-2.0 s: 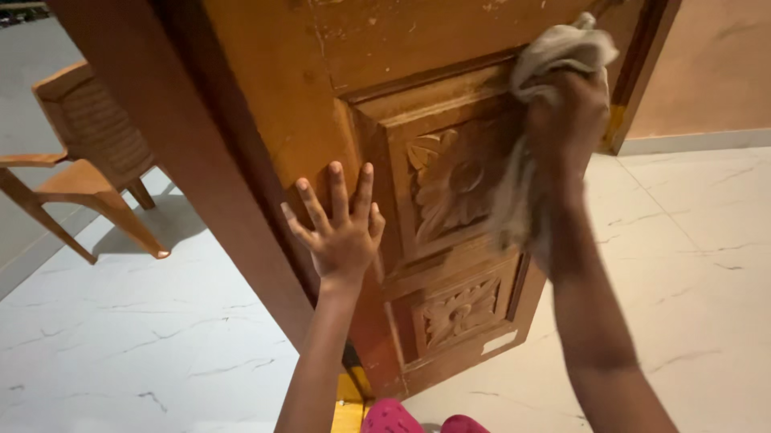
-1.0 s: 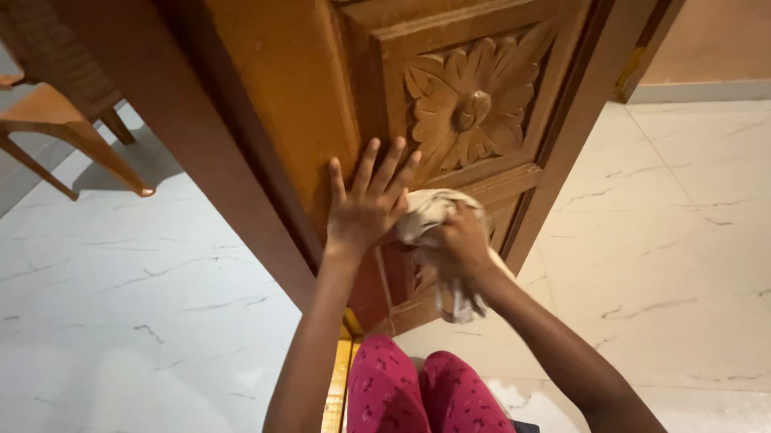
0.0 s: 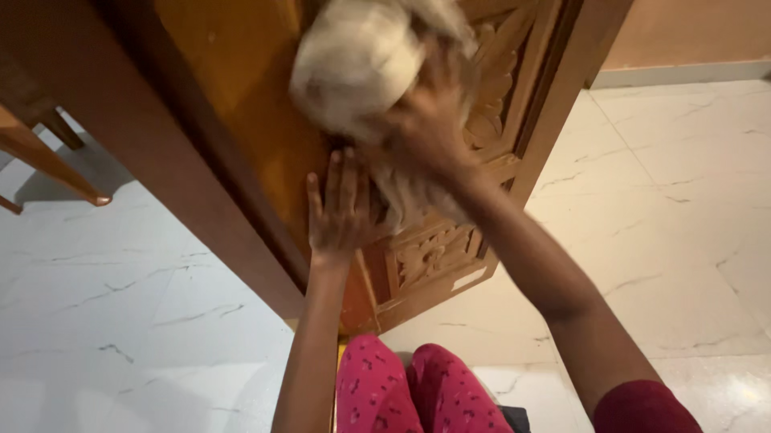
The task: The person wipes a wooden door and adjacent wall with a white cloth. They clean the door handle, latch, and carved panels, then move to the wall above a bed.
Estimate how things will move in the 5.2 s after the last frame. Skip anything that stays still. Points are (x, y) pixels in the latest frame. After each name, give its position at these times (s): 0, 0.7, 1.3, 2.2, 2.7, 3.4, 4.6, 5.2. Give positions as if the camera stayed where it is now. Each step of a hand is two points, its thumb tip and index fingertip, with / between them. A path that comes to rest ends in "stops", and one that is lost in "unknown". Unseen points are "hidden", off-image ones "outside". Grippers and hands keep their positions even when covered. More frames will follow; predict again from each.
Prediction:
white cloth: (371, 78) (508, 177) (687, 132) (410, 243) (480, 185) (368, 104) (363, 110) (373, 255)
left hand: (372, 190)/(360, 159) (372, 185)/(372, 150) (371, 186)/(369, 152) (378, 203)/(373, 164) (366, 193)/(376, 166) (361, 186)/(336, 161) (361, 235)/(345, 208) (341, 290)/(335, 261)
right hand: (344, 125)/(350, 91) (490, 176)/(518, 144) (579, 111)/(620, 68) (408, 264)/(383, 241) (479, 181)/(474, 170) (359, 118)/(343, 104) (333, 165)/(328, 123) (362, 281)/(354, 251)

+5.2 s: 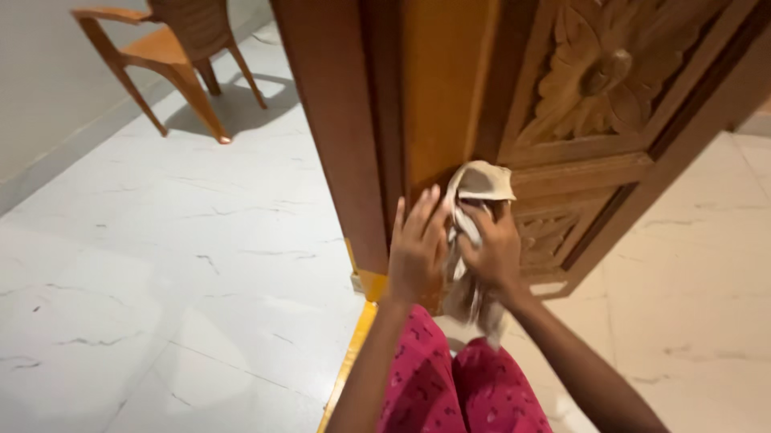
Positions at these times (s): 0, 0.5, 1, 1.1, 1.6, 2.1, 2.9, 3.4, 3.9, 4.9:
white cloth: (477, 210) (378, 193) (377, 220) (377, 222) (346, 200) (364, 246) (477, 239) (494, 228) (588, 226) (585, 243)
left hand: (440, 233)/(443, 203) (400, 200)/(381, 187) (397, 219)/(383, 201) (395, 223)/(381, 205) (362, 205)/(337, 191) (375, 248)/(348, 239) (447, 274)/(431, 253) (444, 278)/(434, 251) (452, 265)/(434, 246) (451, 266)/(431, 244)
right hand: (460, 233)/(461, 202) (422, 207)/(428, 191) (433, 193)/(436, 183) (432, 194)/(434, 182) (434, 193)/(435, 183) (428, 192)/(434, 175) (472, 246)/(482, 224) (478, 244)/(483, 240) (579, 227)/(609, 207) (561, 259)/(589, 235)

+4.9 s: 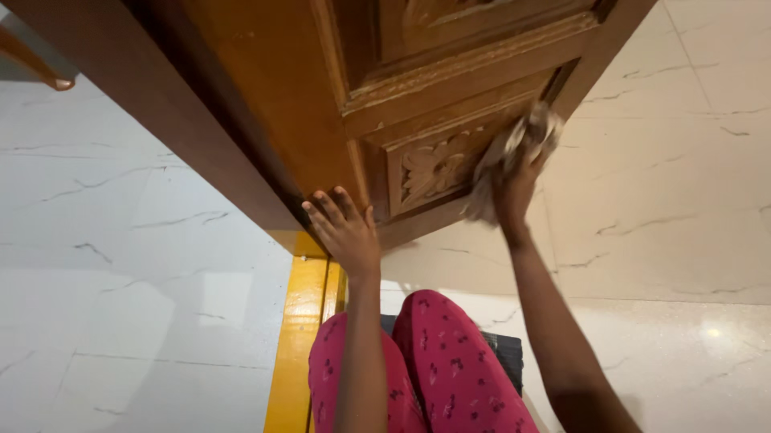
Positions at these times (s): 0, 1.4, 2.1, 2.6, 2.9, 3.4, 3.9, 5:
white cloth: (520, 147) (440, 220) (448, 227) (397, 230) (475, 214) (525, 147) (438, 265) hidden
left hand: (371, 206)/(337, 188) (356, 214)/(336, 188) (363, 211)/(336, 187) (360, 211)/(335, 189) (359, 215)/(338, 189) (368, 212)/(335, 188) (417, 222)/(400, 200) unknown
right hand: (496, 170)/(524, 136) (452, 228)/(442, 207) (450, 212)/(483, 191) (412, 236)/(399, 225) (486, 207)/(481, 190) (500, 161)/(500, 140) (442, 252)/(432, 227) unknown

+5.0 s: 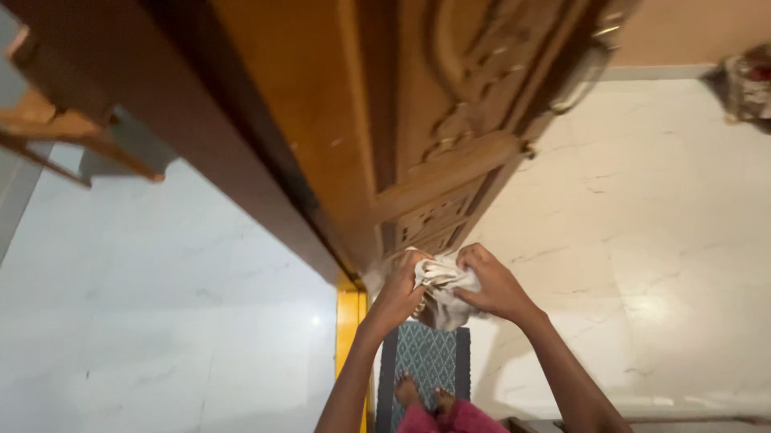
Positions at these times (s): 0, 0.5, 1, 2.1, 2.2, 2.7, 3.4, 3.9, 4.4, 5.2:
white cloth: (442, 286) (621, 288) outside outside outside outside outside outside outside outside
left hand: (427, 282)/(430, 260) (656, 293)/(651, 280) outside outside outside outside outside outside outside outside
right hand: (454, 290)/(461, 267) (598, 315)/(629, 259) (761, 353)/outside outside outside outside outside outside outside outside

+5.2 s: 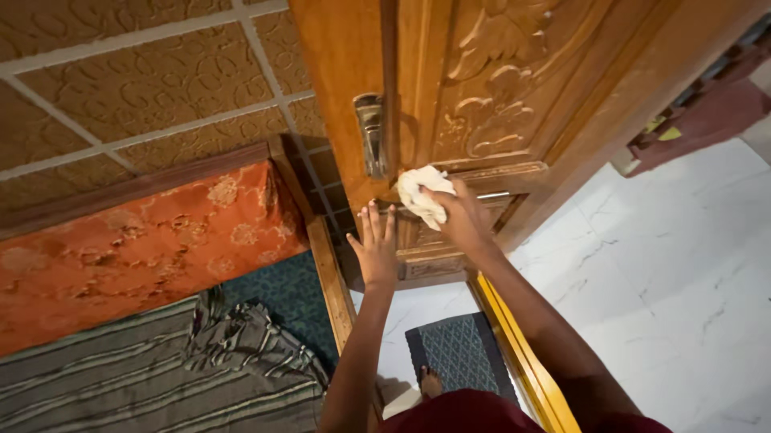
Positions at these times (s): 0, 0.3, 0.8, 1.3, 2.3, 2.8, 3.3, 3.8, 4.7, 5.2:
white cloth: (425, 194) (527, 188) (624, 86) (518, 200) (414, 221) (442, 213) (494, 211) (392, 231) (333, 326) (347, 402)
left hand: (384, 240)/(391, 205) (380, 241)/(391, 206) (389, 242)/(391, 208) (384, 239)/(391, 207) (391, 263)/(386, 226) (387, 250)/(380, 219) (379, 254)/(381, 221) (383, 262)/(380, 230) (319, 395)/(309, 364) (279, 427)/(283, 396)
right hand: (431, 217)/(424, 190) (526, 197)/(536, 174) (587, 114)/(662, 103) (512, 218)/(516, 185) (424, 248)/(419, 214) (450, 239)/(452, 210) (484, 233)/(511, 208) (409, 262)/(401, 241) (347, 349)/(334, 324) outside/(344, 403)

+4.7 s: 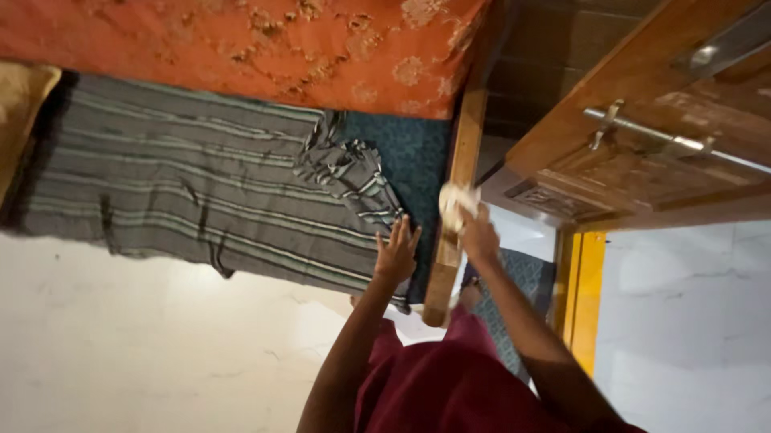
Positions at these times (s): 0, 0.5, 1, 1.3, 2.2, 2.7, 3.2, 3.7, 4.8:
white cloth: (457, 207) (432, 276) (459, 198) (465, 148) (456, 150) (468, 118) (445, 241) (423, 337) (453, 220)
left hand: (414, 258)/(417, 228) (366, 262)/(379, 240) (390, 223)/(407, 203) (422, 177)/(436, 157) (393, 226)/(403, 201) (381, 233)/(389, 203) (381, 251)/(396, 227) (352, 271)/(370, 251) (402, 185)/(421, 171)
right hand: (458, 234)/(459, 206) (424, 304)/(429, 275) (445, 212)/(456, 189) (456, 163)/(462, 141) (446, 166)/(444, 144) (461, 145)/(459, 119) (433, 271)/(432, 242) (424, 351)/(428, 333) (450, 242)/(453, 226)

